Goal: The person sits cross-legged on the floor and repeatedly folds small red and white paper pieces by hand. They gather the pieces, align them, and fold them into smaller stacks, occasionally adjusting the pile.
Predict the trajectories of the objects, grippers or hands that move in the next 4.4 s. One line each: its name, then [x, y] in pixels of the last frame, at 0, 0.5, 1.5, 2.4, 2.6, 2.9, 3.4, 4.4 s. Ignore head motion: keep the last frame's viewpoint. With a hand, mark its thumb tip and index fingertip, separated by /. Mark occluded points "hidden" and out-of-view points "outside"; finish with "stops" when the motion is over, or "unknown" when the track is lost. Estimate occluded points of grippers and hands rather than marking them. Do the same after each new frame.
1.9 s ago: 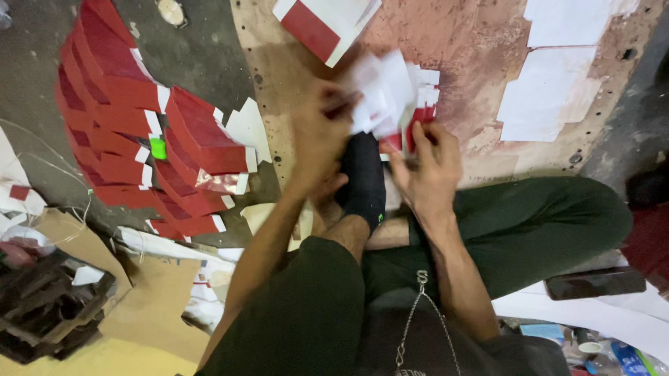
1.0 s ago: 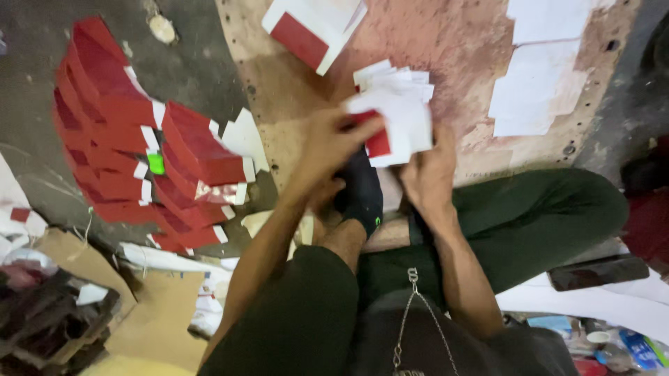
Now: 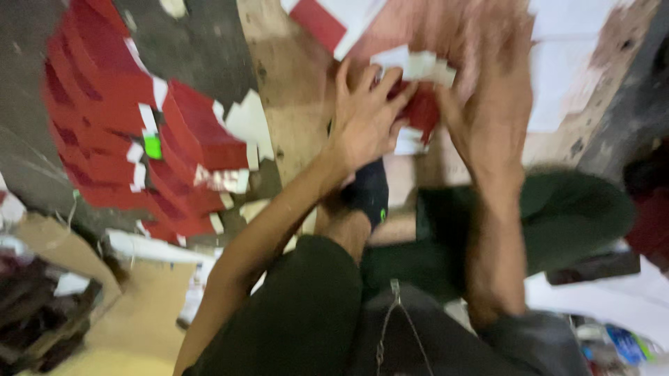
stack of folded red and white paper pieces: [416, 102] [412, 77] stops
thick bunch of white and red paper blanks: [334, 19] [334, 19] [404, 92] [387, 106] [399, 121] [392, 127] [390, 122] [393, 108]
left hand: [405, 126]/[414, 86] [383, 94]/[365, 33] [366, 117]/[366, 102] [352, 112]/[358, 82] [376, 133]/[376, 100] [352, 112]/[349, 85] [372, 114]/[365, 87] [374, 94]/[369, 65]
right hand: [444, 87]/[463, 44] [418, 15]/outside [425, 112]/[441, 115] [397, 165]/[404, 148] [433, 140]/[428, 124] [429, 116]/[421, 116] [415, 128]/[421, 105] [413, 110]/[418, 92]

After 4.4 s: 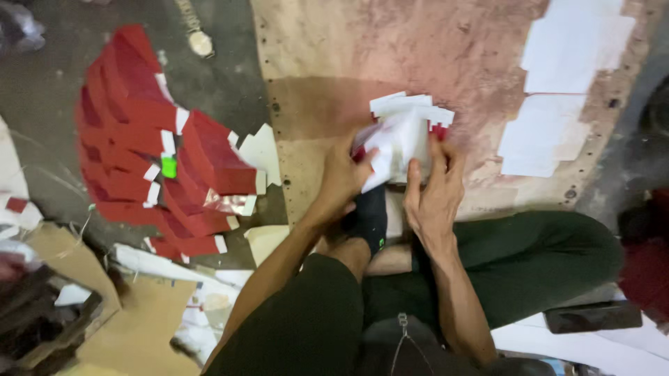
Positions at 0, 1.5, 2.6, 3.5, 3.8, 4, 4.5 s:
thick bunch of white and red paper blanks: [393, 150] [369, 117] [374, 127] [393, 139] [378, 139] [384, 137] [389, 144]
left hand: [377, 139]/[372, 113] [352, 141]/[356, 134] [362, 156]/[364, 153] [380, 129]/[373, 108] [367, 155]/[363, 144] [373, 137]/[364, 122] [382, 137]/[370, 116]
right hand: [411, 153]/[416, 138] [403, 179]/[414, 161] [408, 191]/[415, 173] [402, 138]/[419, 114] [399, 186]/[411, 169] [406, 156]/[418, 138] [401, 153]/[414, 134]

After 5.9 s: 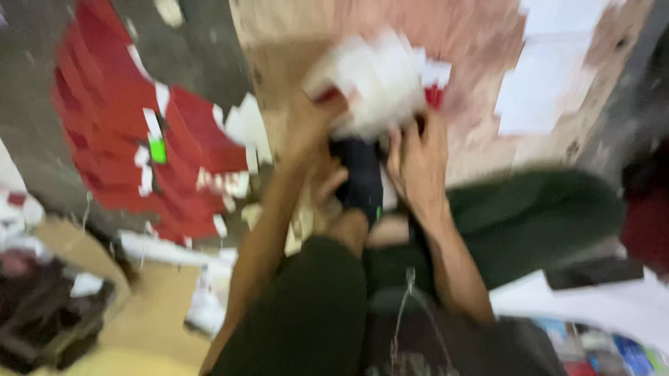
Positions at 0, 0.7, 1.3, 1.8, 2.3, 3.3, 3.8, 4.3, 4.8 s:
thick bunch of white and red paper blanks: [366, 84] [365, 84] [347, 72] [360, 101] [353, 88] [367, 96] [362, 96] [328, 120] [363, 107]
single red and white paper blank: hidden hidden hidden [393, 56] [442, 95] [390, 121] [397, 108] hidden hidden
left hand: [354, 100]/[347, 81] [353, 100]/[347, 107] [367, 101]/[350, 81] [353, 109]/[336, 99] [341, 94]/[333, 80] [350, 110]/[359, 104] [348, 119]/[358, 111] [311, 122]/[319, 114] [347, 117]/[352, 106]
right hand: [397, 144]/[406, 122] [393, 141]/[405, 117] [394, 134]/[403, 109] [415, 80]/[430, 61] [462, 73]/[449, 65] [390, 138]/[409, 110] [395, 125]/[400, 112] [388, 122]/[391, 102] [382, 141]/[384, 118]

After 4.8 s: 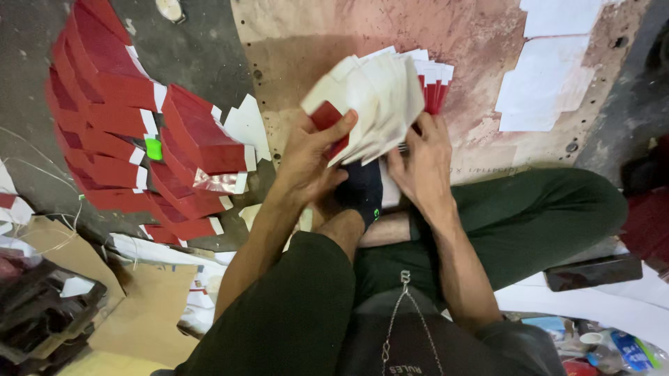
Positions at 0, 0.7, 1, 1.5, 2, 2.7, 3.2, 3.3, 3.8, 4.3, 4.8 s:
stack of folded red and white paper pieces: [429, 90] [429, 90] [429, 90] [429, 90] [429, 90] [429, 90] [429, 90] [429, 90] [429, 90] [429, 90] [399, 77]
thick bunch of white and red paper blanks: [366, 107] [347, 67] [357, 71] [370, 105] [318, 59] [385, 96] [382, 98] [367, 94] [341, 67] [376, 100] hidden
left hand: [350, 118]/[354, 106] [346, 82]/[341, 89] [347, 85]/[339, 88] [361, 100]/[336, 95] [319, 79]/[319, 72] [364, 86]/[355, 80] [366, 92]/[353, 84] [355, 83]/[346, 74] [337, 70]/[332, 65] [368, 92]/[351, 80] [389, 108]/[377, 66]
right hand: [384, 141]/[387, 118] [385, 144]/[397, 121] [386, 132]/[401, 105] [394, 113]/[398, 92] [380, 132]/[398, 105] [404, 127]/[409, 96] [401, 106]/[419, 95] [379, 118]/[395, 105] [403, 105]/[404, 90] [417, 101]/[416, 99] [408, 114]/[409, 105]

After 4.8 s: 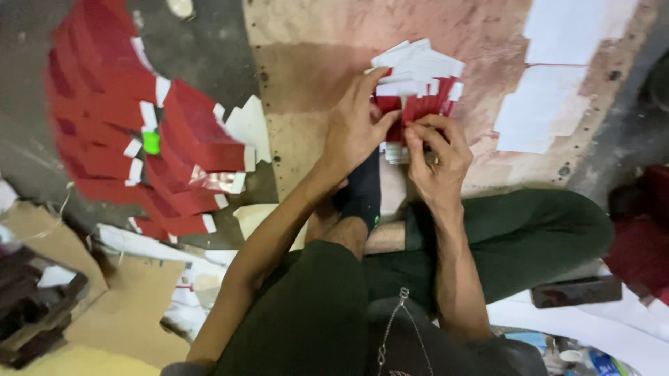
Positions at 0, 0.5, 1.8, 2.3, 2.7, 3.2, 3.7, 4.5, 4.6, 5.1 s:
stack of folded red and white paper pieces: [414, 100] [396, 107] [352, 86] [387, 124] [440, 112] [431, 125] [477, 119] [391, 147] [387, 136] [365, 114]
left hand: [394, 123]/[384, 84] [401, 138]/[399, 88] [344, 88]/[343, 69] [392, 118]/[394, 106] [413, 125]/[418, 85] [421, 140]/[424, 81] [428, 158]/[437, 81] [395, 153]/[398, 121] [395, 148]/[405, 118] [400, 145]/[350, 55]
right hand: [414, 130]/[415, 122] [414, 89]/[432, 38] [424, 117]/[441, 73] [407, 111]/[423, 78] [513, 96]/[467, 63] [528, 135]/[482, 68] [387, 197]/[412, 121] [452, 107]/[435, 93] [436, 114]/[421, 95] [416, 123]/[420, 89]

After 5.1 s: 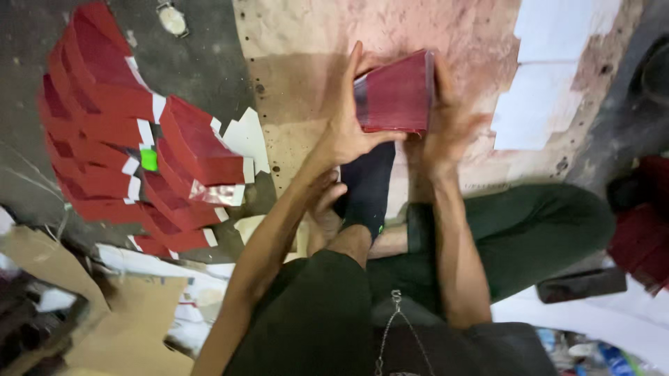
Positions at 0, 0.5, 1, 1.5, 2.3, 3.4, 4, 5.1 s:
stack of folded red and white paper pieces: [395, 94] [419, 86] [422, 75] [418, 82] [410, 101] [411, 107] [404, 92] [416, 111]
left hand: [413, 133]/[365, 36] [427, 92]/[412, 35] [405, 82]/[403, 49] [407, 85]/[411, 71] [400, 85]/[401, 75] [390, 112]/[403, 82] [394, 102]/[397, 77] [408, 105]/[416, 87]
right hand: [431, 110]/[436, 75] [445, 93]/[492, 37] [414, 109]/[463, 45] [408, 124]/[420, 85] [408, 109]/[431, 67] [418, 129]/[430, 85] [422, 107]/[442, 66] [425, 99]/[442, 65]

